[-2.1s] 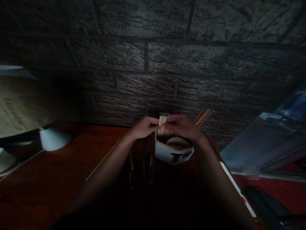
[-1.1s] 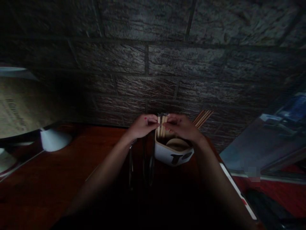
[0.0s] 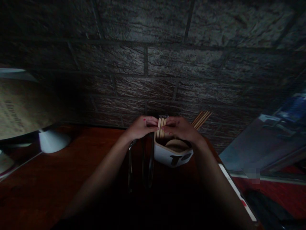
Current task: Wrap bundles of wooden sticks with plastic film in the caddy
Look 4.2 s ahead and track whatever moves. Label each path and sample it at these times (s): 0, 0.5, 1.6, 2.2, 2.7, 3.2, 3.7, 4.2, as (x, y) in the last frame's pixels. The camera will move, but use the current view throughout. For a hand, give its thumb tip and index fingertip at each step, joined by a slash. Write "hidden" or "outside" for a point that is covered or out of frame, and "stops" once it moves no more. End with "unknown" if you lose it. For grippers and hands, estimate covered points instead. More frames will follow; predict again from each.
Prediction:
left hand: (160, 130)/(161, 125) (161, 126)/(163, 123) (160, 122)/(159, 120) (161, 124)/(160, 123) stops

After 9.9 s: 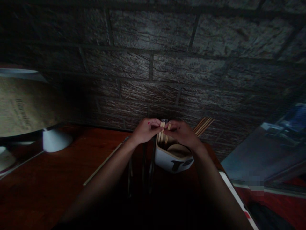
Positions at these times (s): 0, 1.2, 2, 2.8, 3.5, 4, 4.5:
left hand: (163, 128)/(164, 129) (163, 130)/(163, 130) (166, 130)/(164, 129) (164, 132)/(164, 130) (165, 132)/(166, 129) (163, 132)/(165, 129) (163, 136)/(164, 133)

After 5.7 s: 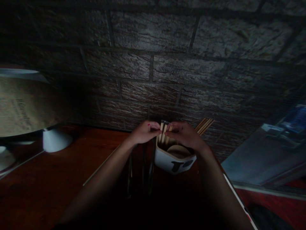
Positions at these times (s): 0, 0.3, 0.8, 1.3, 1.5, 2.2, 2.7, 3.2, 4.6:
left hand: (162, 132)/(164, 133) (163, 132)/(164, 134) (163, 132)/(163, 134) (163, 133)/(163, 135) (162, 132)/(163, 135) (165, 121)/(165, 124) (159, 118)/(159, 116) (163, 123)/(165, 124) (164, 126)/(164, 126)
right hand: (166, 134)/(164, 132) (165, 132)/(164, 132) (164, 132)/(163, 131) (163, 132)/(162, 129) (163, 132)/(162, 130) (162, 132)/(160, 129) (162, 132)/(160, 130) (162, 131)/(160, 131) (164, 127)/(164, 123)

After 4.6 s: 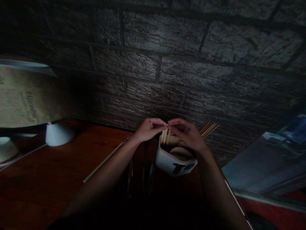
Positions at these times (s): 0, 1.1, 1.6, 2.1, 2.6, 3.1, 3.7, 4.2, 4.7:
right hand: (169, 128)/(168, 124) (168, 127)/(166, 128) (170, 129)/(174, 121) (172, 129)/(173, 121) (172, 127)/(171, 119) (171, 126)/(172, 120) (170, 127)/(172, 124) (170, 128)/(168, 125) (171, 128)/(168, 128)

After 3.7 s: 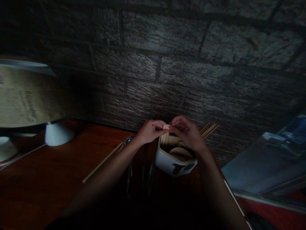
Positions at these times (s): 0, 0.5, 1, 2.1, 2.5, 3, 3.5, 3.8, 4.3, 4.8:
right hand: (170, 127)/(172, 124) (170, 128)/(168, 125) stops

